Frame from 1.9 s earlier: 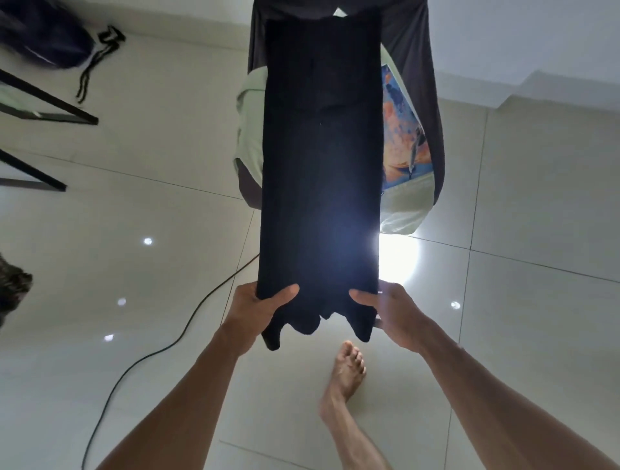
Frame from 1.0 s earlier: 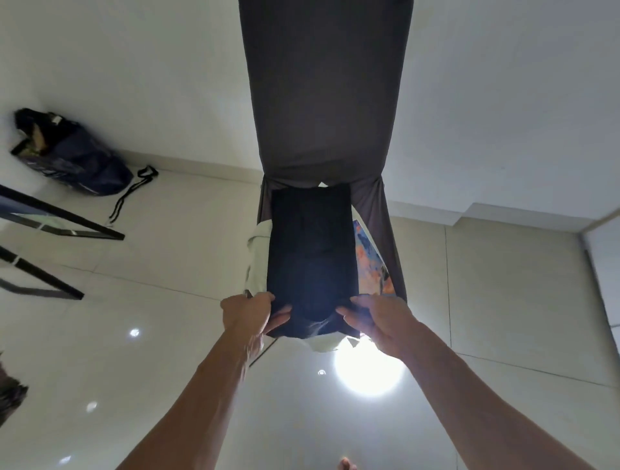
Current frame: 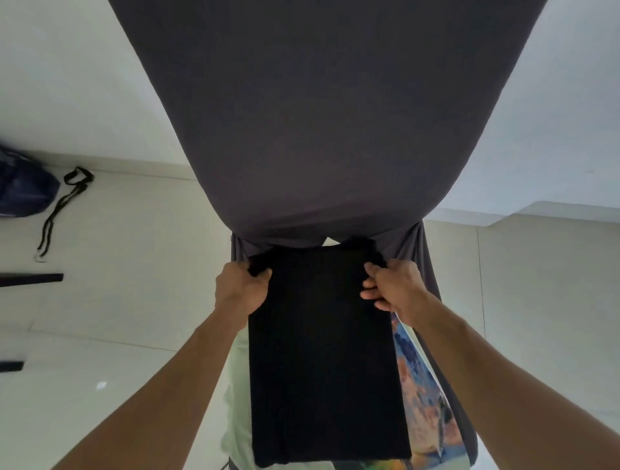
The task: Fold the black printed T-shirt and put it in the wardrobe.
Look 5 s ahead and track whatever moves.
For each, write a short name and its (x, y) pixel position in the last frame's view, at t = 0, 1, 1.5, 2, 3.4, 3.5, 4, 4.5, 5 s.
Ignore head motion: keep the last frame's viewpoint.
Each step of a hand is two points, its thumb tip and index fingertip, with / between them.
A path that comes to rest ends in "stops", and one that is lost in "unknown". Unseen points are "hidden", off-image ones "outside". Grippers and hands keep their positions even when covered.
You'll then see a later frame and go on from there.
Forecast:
black printed T-shirt: (325, 354) (319, 343) (324, 353) (324, 358) (312, 345) (309, 355) (356, 333) (346, 378) (347, 376)
left hand: (270, 271)/(260, 276) (303, 373)/(296, 341) (267, 432)/(249, 431) (264, 444)/(253, 454) (292, 294)/(309, 317) (274, 299)/(288, 315) (253, 291)/(263, 300) (285, 390)/(277, 394) (279, 368)/(279, 383)
right hand: (366, 268)/(368, 272) (343, 363)/(344, 325) (386, 415)/(408, 383) (395, 412)/(413, 417) (312, 385)/(293, 391) (341, 360)/(336, 381) (414, 259)/(411, 274) (399, 383)/(412, 369) (408, 377)/(415, 384)

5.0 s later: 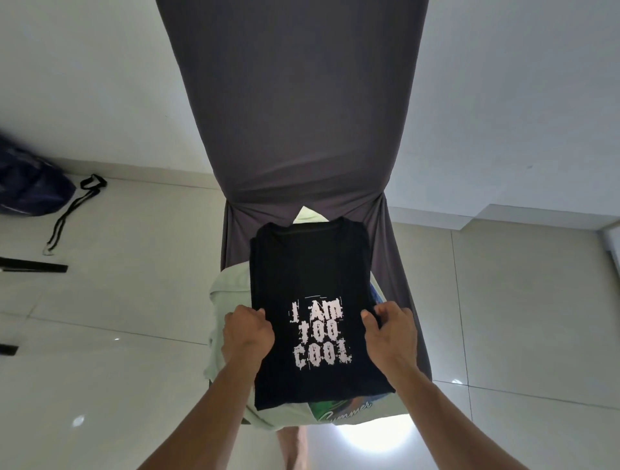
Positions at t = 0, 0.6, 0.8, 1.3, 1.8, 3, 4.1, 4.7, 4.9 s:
black printed T-shirt: (316, 312) (316, 315) (317, 313) (316, 308) (314, 305) (316, 312) (422, 332) hidden hidden
left hand: (258, 309)/(258, 323) (265, 270)/(259, 282) (263, 248)/(261, 260) (252, 235)/(249, 241) (267, 302)/(251, 308) (276, 321)/(266, 336) (396, 263)/(388, 240) unknown
right hand: (367, 309)/(372, 314) (353, 266)/(358, 275) (354, 238)/(356, 246) (352, 230)/(354, 229) (356, 294)/(367, 308) (362, 320)/(375, 334) (504, 298)/(494, 266) unknown

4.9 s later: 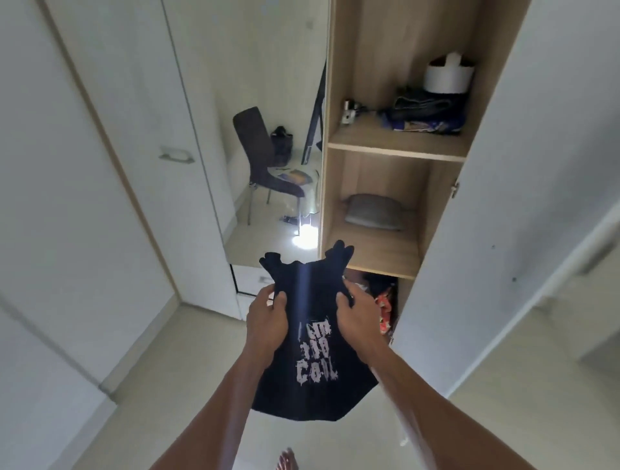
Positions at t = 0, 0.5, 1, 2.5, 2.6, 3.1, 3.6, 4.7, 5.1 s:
black printed T-shirt: (312, 334) (367, 251) (374, 228) (376, 236) (377, 236) (377, 237) (378, 233) (411, 238) hidden
left hand: (280, 292)/(280, 284) (353, 217)/(352, 216) (361, 207)/(363, 206) (356, 238)/(350, 242) (356, 239)/(350, 242) (361, 240)/(358, 238) (366, 246)/(366, 240) (233, 311)/(213, 299) outside
right hand: (341, 293)/(340, 277) (398, 225)/(398, 218) (396, 213)/(395, 209) (397, 244)/(402, 245) (396, 244)/(402, 245) (389, 259)/(396, 246) (383, 252)/(388, 240) (282, 283)/(271, 267) outside

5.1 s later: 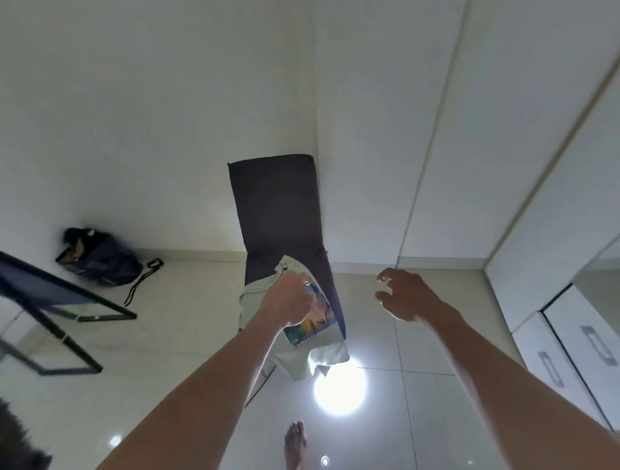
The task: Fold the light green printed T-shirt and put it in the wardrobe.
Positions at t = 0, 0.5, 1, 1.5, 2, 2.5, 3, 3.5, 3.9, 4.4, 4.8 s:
light green printed T-shirt: (298, 325) (298, 325) (287, 323) (283, 318) (278, 304) (238, 301) (143, 287) (112, 302) (164, 291) (207, 247) (160, 283)
left hand: (310, 290)/(308, 282) (253, 278)/(252, 276) (270, 279)/(265, 276) (261, 269)/(262, 274) (270, 268)/(262, 273) (200, 209)/(208, 219) (97, 170)/(119, 172) (52, 177)/(73, 170) (133, 253)/(149, 237) (73, 172)/(84, 185) (28, 179)/(39, 190)
right hand: (379, 293)/(379, 279) (289, 269)/(290, 268) (281, 272)/(277, 260) (278, 268)/(270, 259) (285, 262)/(288, 262) (207, 235)/(216, 244) (140, 209)/(145, 210) (97, 210)/(91, 208) (118, 135)/(119, 136) (228, 186)/(244, 161) (206, 183)/(229, 192)

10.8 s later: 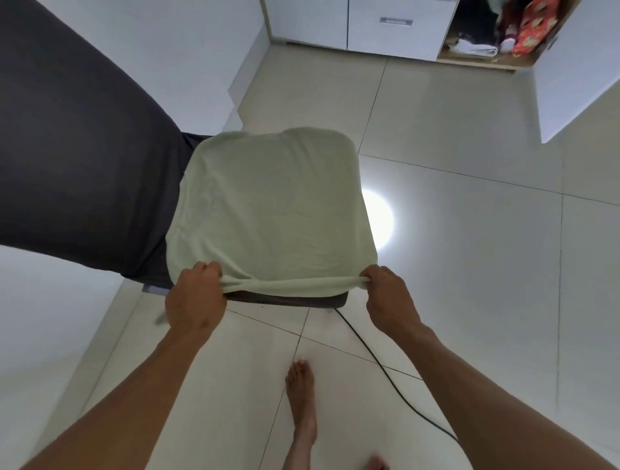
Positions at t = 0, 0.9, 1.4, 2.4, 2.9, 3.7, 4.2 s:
light green printed T-shirt: (271, 213) (264, 196) (256, 194) (257, 193) (255, 197) (253, 191) (271, 190)
left hand: (209, 295)/(214, 285) (228, 190)/(221, 179) (224, 192)/(222, 184) (200, 225)/(186, 224) (169, 246)/(176, 238) (261, 198)/(262, 186) (319, 209)/(313, 211)
right hand: (380, 292)/(365, 283) (335, 196)/(341, 187) (235, 185)/(247, 183) (297, 214)/(313, 208) (241, 201)/(259, 194) (337, 227)/(334, 221) (350, 219)/(365, 229)

